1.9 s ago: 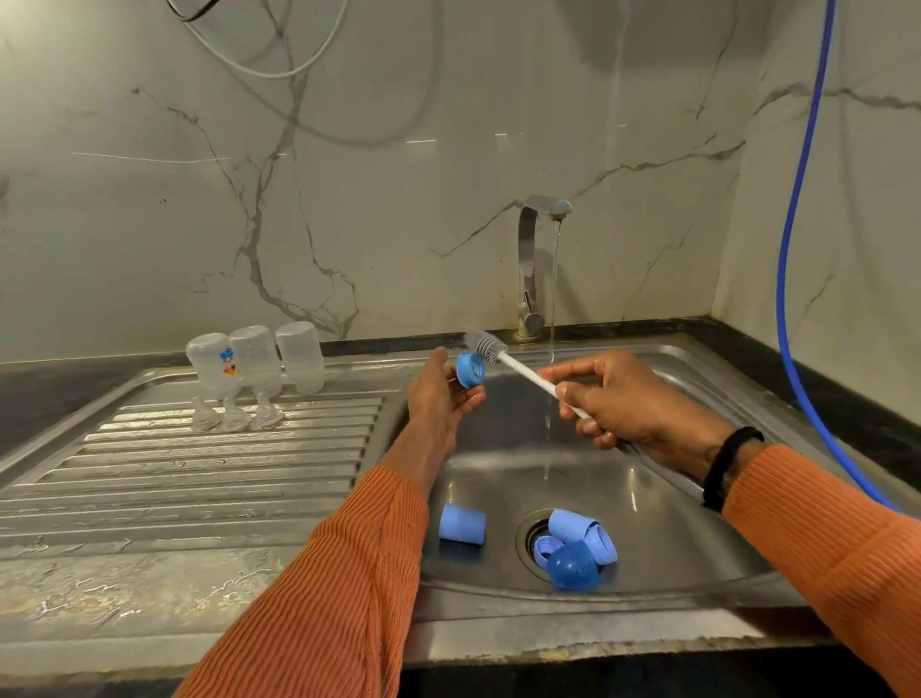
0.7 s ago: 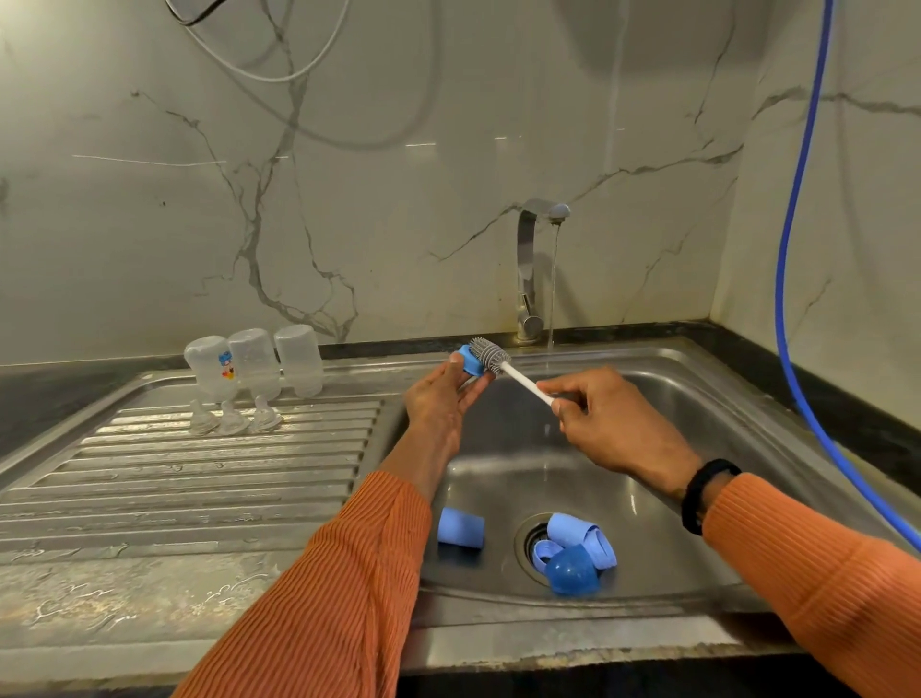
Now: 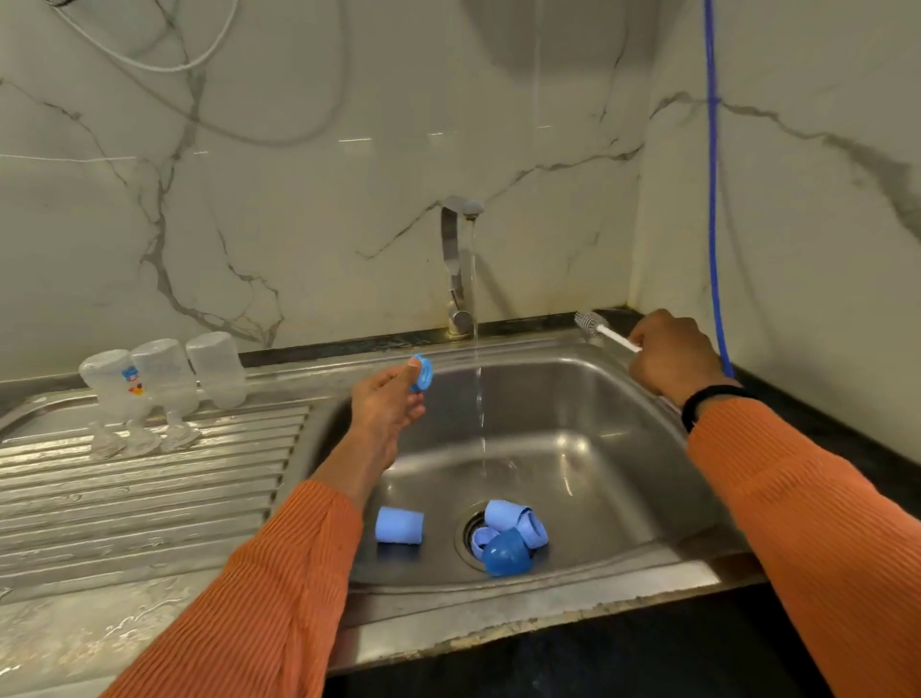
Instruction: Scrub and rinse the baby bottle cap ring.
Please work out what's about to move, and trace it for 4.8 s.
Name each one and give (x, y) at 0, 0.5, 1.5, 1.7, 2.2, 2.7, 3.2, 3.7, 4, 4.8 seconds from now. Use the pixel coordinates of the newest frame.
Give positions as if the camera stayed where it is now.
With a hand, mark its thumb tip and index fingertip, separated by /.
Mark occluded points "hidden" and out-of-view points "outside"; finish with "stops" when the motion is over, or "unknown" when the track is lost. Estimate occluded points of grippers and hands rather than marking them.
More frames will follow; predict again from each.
bright blue bottle cap ring: (422, 373) (426, 381) (431, 378) (434, 378) (435, 381) (437, 382) (455, 379) (482, 359) (463, 366) (477, 362)
grey and white bottle brush: (651, 358) (651, 348) (593, 312) (576, 299) (689, 341) (680, 350) (697, 358) stops
left hand: (417, 363)/(414, 370) (426, 369)/(416, 375) (434, 375)/(424, 378) (436, 375)/(427, 378) (439, 376)/(430, 378) (441, 379)/(430, 380) (463, 387)/(444, 377) (490, 375)/(460, 321) (474, 379)/(450, 329) (478, 377)/(462, 325)
right hand: (639, 359)/(641, 338) (634, 342)/(627, 331) (577, 309)/(573, 298) (565, 283)/(565, 271) (674, 332)/(680, 320) (668, 333)/(667, 330) (636, 336)/(634, 327) (471, 344)/(475, 365) (456, 361)/(463, 380) (473, 375)/(479, 373)

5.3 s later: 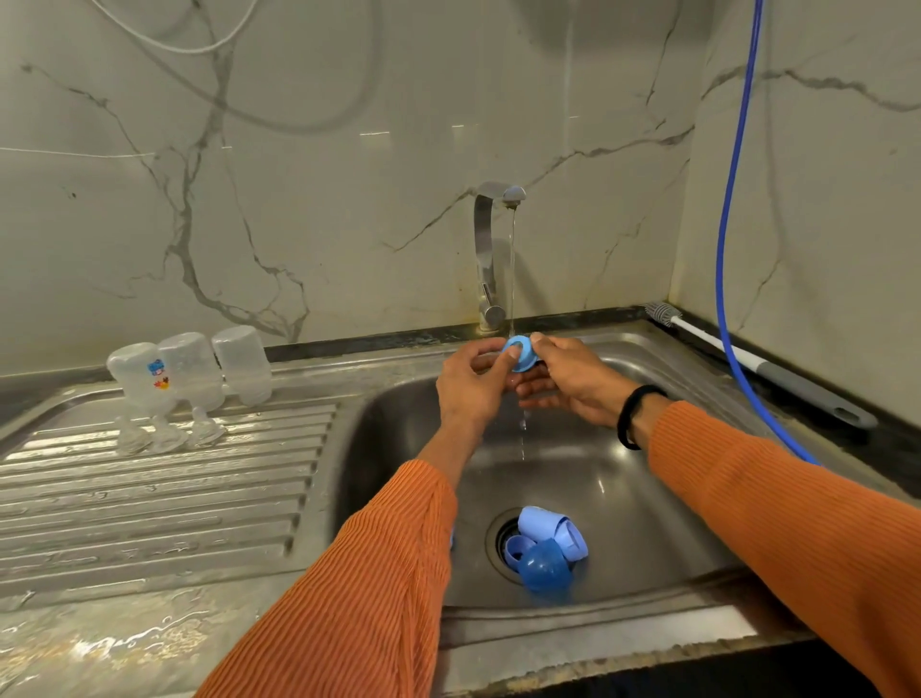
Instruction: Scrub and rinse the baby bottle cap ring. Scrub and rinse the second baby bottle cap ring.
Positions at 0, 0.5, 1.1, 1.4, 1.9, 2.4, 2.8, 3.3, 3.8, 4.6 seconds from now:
bright blue bottle cap ring: (520, 353) (507, 348) (513, 345) (513, 362) (417, 381) (211, 425) (212, 452) (206, 462) stops
periwinkle bottle cap ring: (518, 550) (518, 550) (518, 550) (518, 550) (518, 550) (518, 550) (518, 550) (518, 550) (512, 484) (502, 384)
left hand: (517, 345)/(506, 339) (487, 358)/(483, 346) (484, 355)/(485, 339) (514, 372)/(503, 342) (429, 402)/(421, 369) (211, 441)/(180, 416) (216, 458)/(180, 448) (362, 426)/(359, 423) (476, 549)/(494, 552) (487, 418)/(488, 396)
right hand: (535, 335)/(512, 353) (505, 358)/(506, 348) (512, 356)/(512, 345) (513, 359)/(510, 358) (409, 395)/(427, 376) (196, 425)/(208, 403) (231, 440)/(212, 425) (458, 459)/(445, 451) (517, 538)/(515, 537) (517, 389)/(521, 402)

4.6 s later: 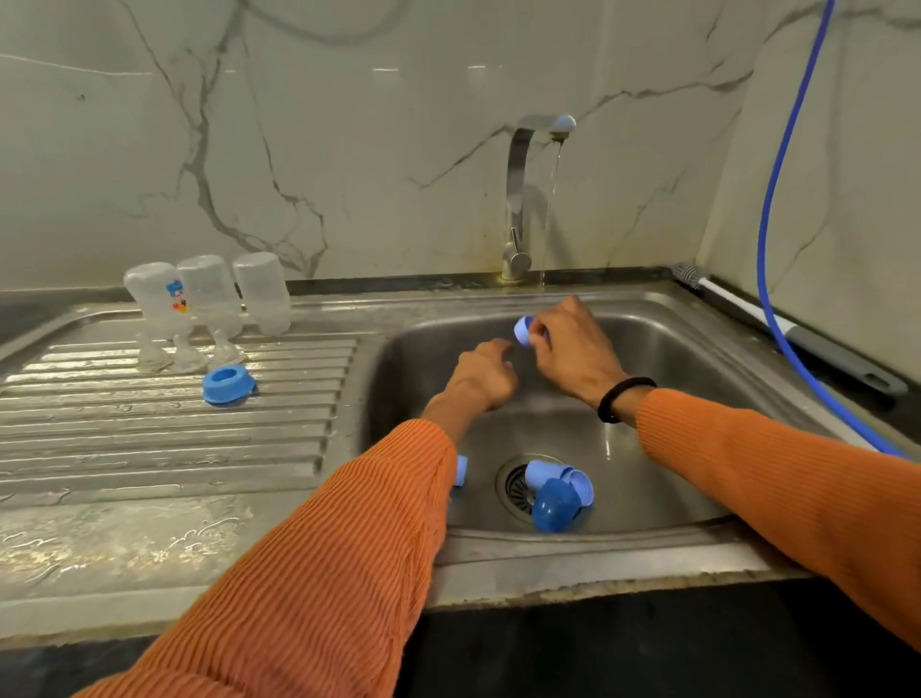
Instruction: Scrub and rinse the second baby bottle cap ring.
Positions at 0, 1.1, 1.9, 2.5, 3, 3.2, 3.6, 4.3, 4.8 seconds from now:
grey and white bottle brush: (786, 327) (824, 324) (739, 274) (617, 349) (616, 335) (613, 336) (619, 323) (617, 320) (630, 342)
periwinkle bottle cap ring: (525, 331) (533, 318) (535, 305) (460, 321) (466, 310) (460, 308) (475, 300) (466, 319) (478, 320)
left hand: (507, 363)/(508, 342) (539, 300)/(543, 317) (541, 288)/(542, 302) (466, 298)/(472, 318) (472, 288)/(473, 306) (461, 288)/(466, 309) (471, 281)/(478, 299) (470, 298)/(470, 318) (505, 318)/(478, 317)
right hand: (540, 337)/(544, 350) (740, 300)/(739, 292) (676, 277)/(671, 271) (558, 335)/(531, 328) (561, 324)/(535, 316) (564, 325)/(535, 310) (574, 312)/(544, 303) (570, 312)/(546, 297) (569, 329)/(544, 317)

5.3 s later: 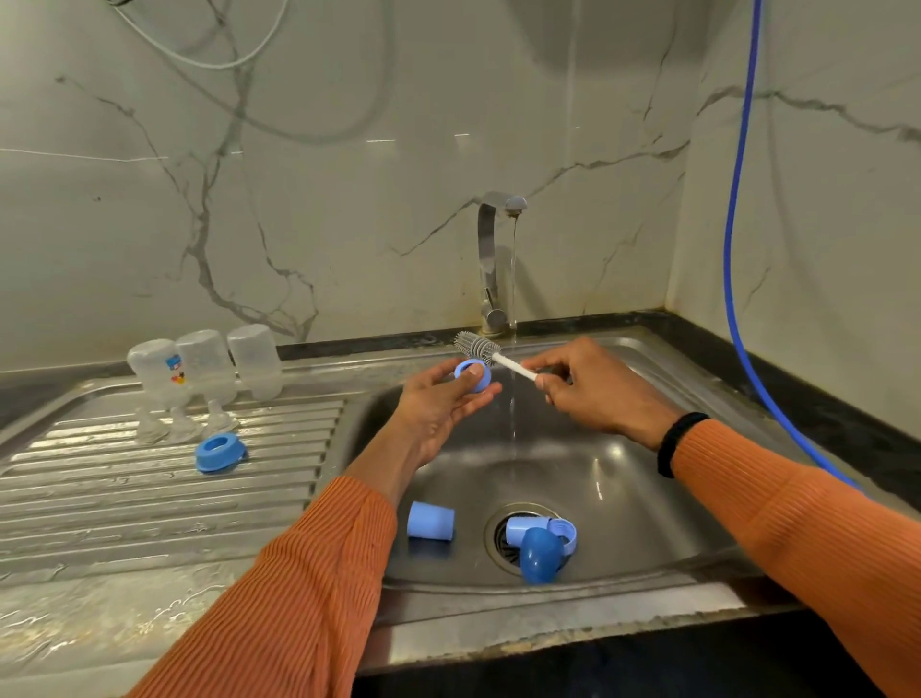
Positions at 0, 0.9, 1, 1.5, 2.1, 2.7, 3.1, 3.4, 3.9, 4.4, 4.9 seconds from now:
grey and white bottle brush: (570, 396) (555, 405) (552, 409) (542, 408) (568, 399) (600, 377) (715, 366) (706, 376) (701, 377) (708, 381) (708, 381)
periwinkle bottle cap ring: (472, 374) (456, 364) (442, 367) (454, 373) (483, 376) (464, 365) (475, 377) (476, 378) (476, 379) (514, 355) (520, 367)
left hand: (477, 368)/(471, 366) (449, 371)/(453, 370) (440, 371)/(443, 370) (445, 364)/(449, 360) (476, 377)/(469, 359) (457, 365)/(453, 368) (468, 372)/(464, 375) (469, 370)/(465, 377) (469, 372)/(462, 377) (505, 361)/(513, 363) (513, 360)/(502, 368)
right hand: (540, 375)/(516, 361) (530, 385)/(507, 369) (524, 389)/(503, 373) (515, 389)/(497, 364) (540, 378)/(521, 367) (567, 358)/(556, 354) (690, 352)/(687, 337) (679, 365)/(671, 351) (662, 364)/(666, 346) (559, 382)/(545, 368) (530, 359)/(528, 382)

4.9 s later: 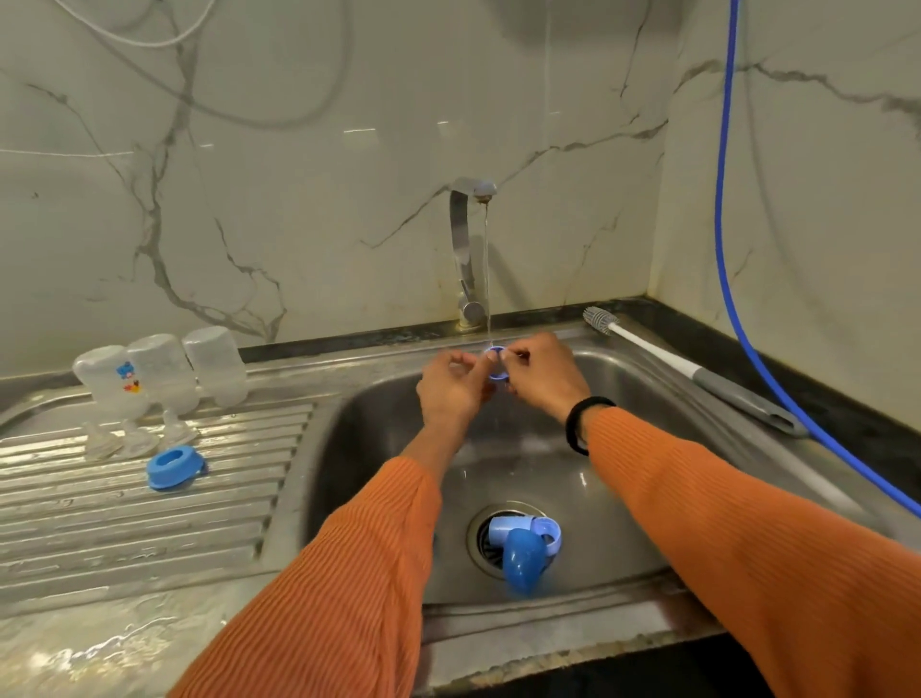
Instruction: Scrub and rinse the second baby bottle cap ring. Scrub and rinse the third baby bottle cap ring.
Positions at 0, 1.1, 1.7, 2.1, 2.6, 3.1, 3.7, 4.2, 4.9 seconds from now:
periwinkle bottle cap ring: (497, 363) (481, 349) (491, 334) (396, 345) (188, 391) (102, 470) (100, 485) stops
left hand: (489, 355)/(478, 364) (469, 329)/(469, 340) (495, 336)/(478, 318) (397, 356)/(397, 328) (89, 433)/(149, 400) (68, 458)/(81, 450) (72, 436)/(116, 402) (429, 386)/(448, 380) (469, 408)/(462, 407)
right hand: (507, 354)/(505, 378) (487, 352)/(492, 339) (508, 355)/(501, 338) (395, 380)/(415, 347) (181, 428)/(188, 381) (70, 498)/(97, 457) (249, 398)/(255, 393) (469, 559)/(474, 512) (536, 519)/(517, 513)

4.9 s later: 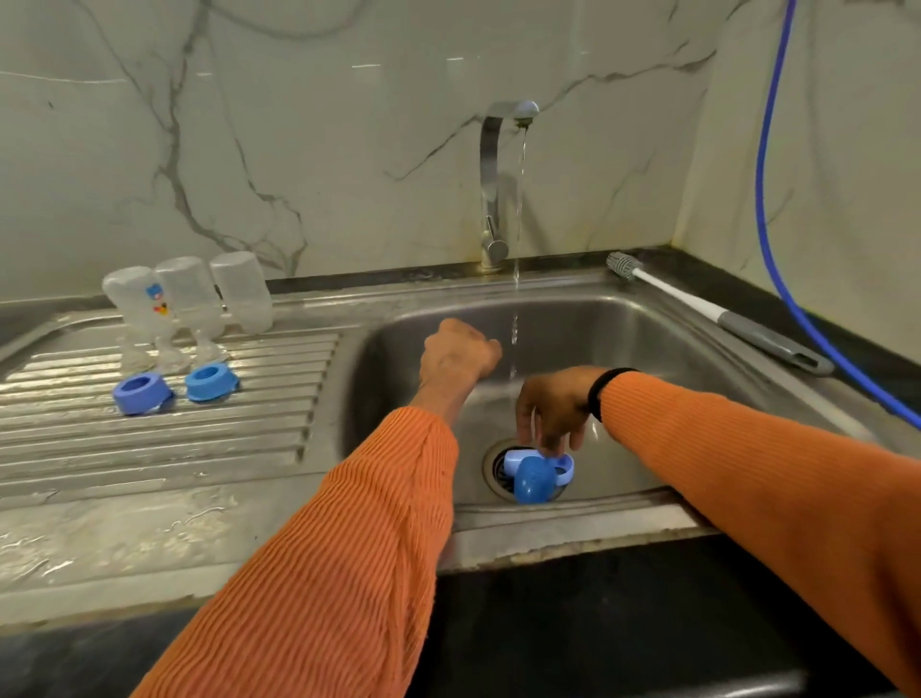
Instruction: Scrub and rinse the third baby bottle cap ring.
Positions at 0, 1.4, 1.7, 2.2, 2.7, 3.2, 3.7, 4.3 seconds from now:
grey and white bottle brush: (715, 312) (715, 312) (715, 312) (715, 312) (715, 312) (715, 312) (712, 310) (585, 326)
periwinkle bottle cap ring: (561, 468) (510, 304) (521, 289) (529, 289) (506, 278) (517, 295) (506, 288) (442, 323)
left hand: (494, 342)/(486, 342) (502, 296)/(504, 308) (513, 291)/(519, 294) (529, 307)/(528, 275) (513, 286)/(496, 257) (529, 306)/(526, 279) (519, 285)/(503, 289) (446, 298)/(453, 315)
right hand: (554, 449)/(535, 443) (516, 296)/(513, 287) (525, 292)/(519, 280) (522, 298)/(523, 285) (529, 277)/(519, 271) (609, 286)/(620, 275) (684, 295)/(686, 285) (545, 319)/(539, 323)

